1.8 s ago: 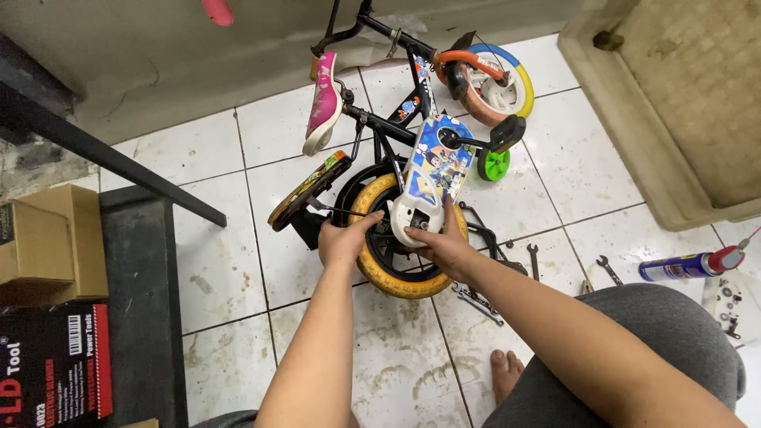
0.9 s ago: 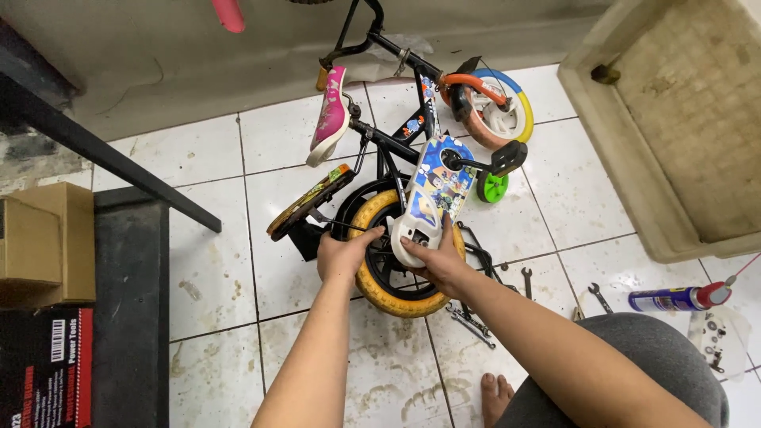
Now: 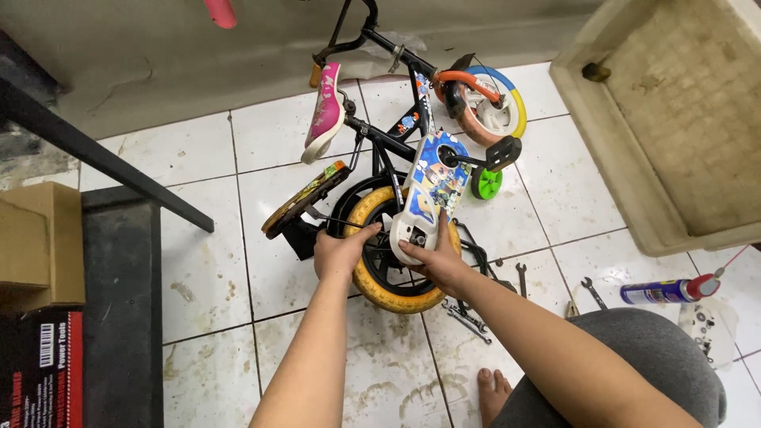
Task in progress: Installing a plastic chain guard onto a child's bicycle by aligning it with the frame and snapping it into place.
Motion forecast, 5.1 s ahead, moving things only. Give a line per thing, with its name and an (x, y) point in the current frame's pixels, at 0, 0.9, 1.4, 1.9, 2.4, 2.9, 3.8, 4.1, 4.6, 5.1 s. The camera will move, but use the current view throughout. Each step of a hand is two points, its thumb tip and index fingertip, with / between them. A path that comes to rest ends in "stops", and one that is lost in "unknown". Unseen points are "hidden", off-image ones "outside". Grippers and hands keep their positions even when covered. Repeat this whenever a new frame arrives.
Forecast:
right hand: (394, 243)/(445, 212) (393, 248)/(439, 210) (395, 249)/(440, 209) (392, 248)/(439, 211) (392, 247)/(438, 211) (398, 236)/(436, 212) (431, 211)/(446, 213) (430, 214)/(446, 213) (414, 228)/(446, 212) (417, 235)/(446, 214)

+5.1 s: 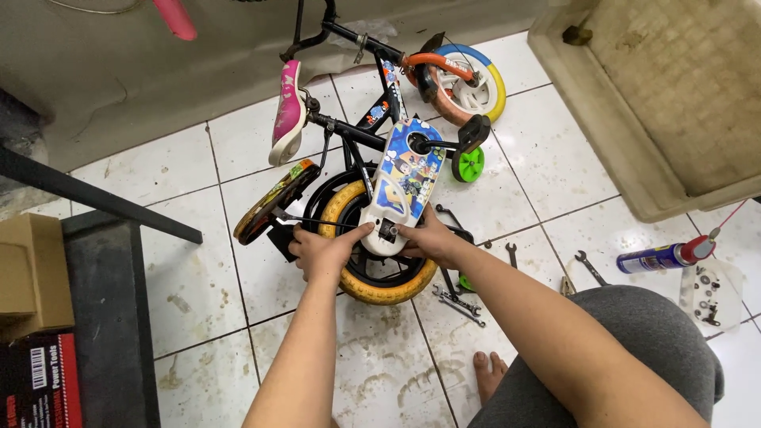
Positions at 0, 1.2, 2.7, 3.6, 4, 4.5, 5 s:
right hand: (395, 225)/(427, 201) (381, 226)/(424, 203) (396, 241)/(388, 223) (395, 238)/(394, 228) (392, 237)/(391, 221) (396, 242)/(396, 230) (409, 236)/(399, 229)

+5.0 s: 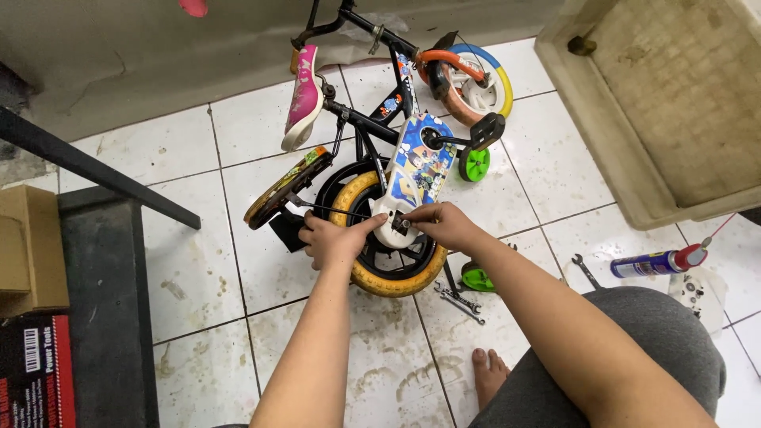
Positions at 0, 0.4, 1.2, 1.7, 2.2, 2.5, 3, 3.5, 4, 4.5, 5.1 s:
left hand: (381, 210)/(310, 217) (381, 209)/(310, 216) (383, 209)/(315, 221) (378, 210)/(309, 218) (380, 210)/(309, 218) (380, 211)/(309, 220) (394, 221)/(312, 212) (385, 221)/(311, 214) (391, 220)/(313, 210) (383, 216)/(312, 207) (383, 216)/(311, 208)
right hand: (416, 229)/(405, 221) (414, 224)/(408, 215) (412, 225)/(411, 221) (411, 213)/(454, 208) (399, 213)/(440, 204) (402, 213)/(439, 202) (391, 215)/(432, 196) (393, 213)/(433, 195) (390, 211)/(432, 193) (393, 212)/(436, 192) (392, 213)/(436, 199)

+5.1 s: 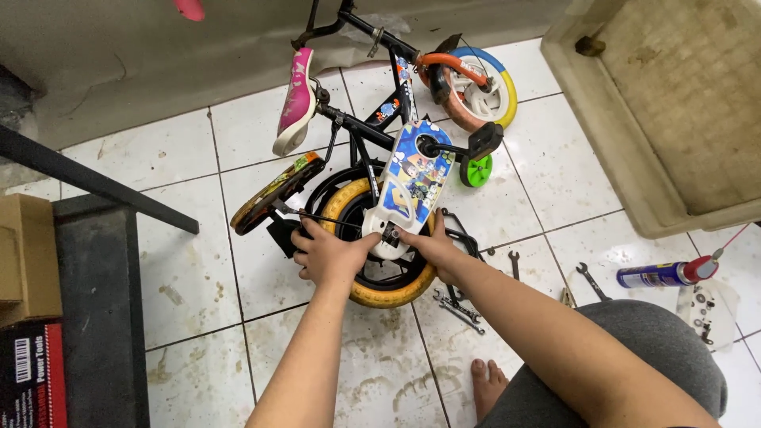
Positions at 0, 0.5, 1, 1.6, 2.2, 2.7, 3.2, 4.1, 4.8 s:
right hand: (386, 225)/(433, 209) (385, 223)/(428, 208) (402, 240)/(406, 211) (389, 238)/(403, 236) (393, 236)/(406, 235) (390, 238)/(399, 226) (386, 231)/(403, 233) (386, 234)/(407, 235) (394, 243)/(397, 237)

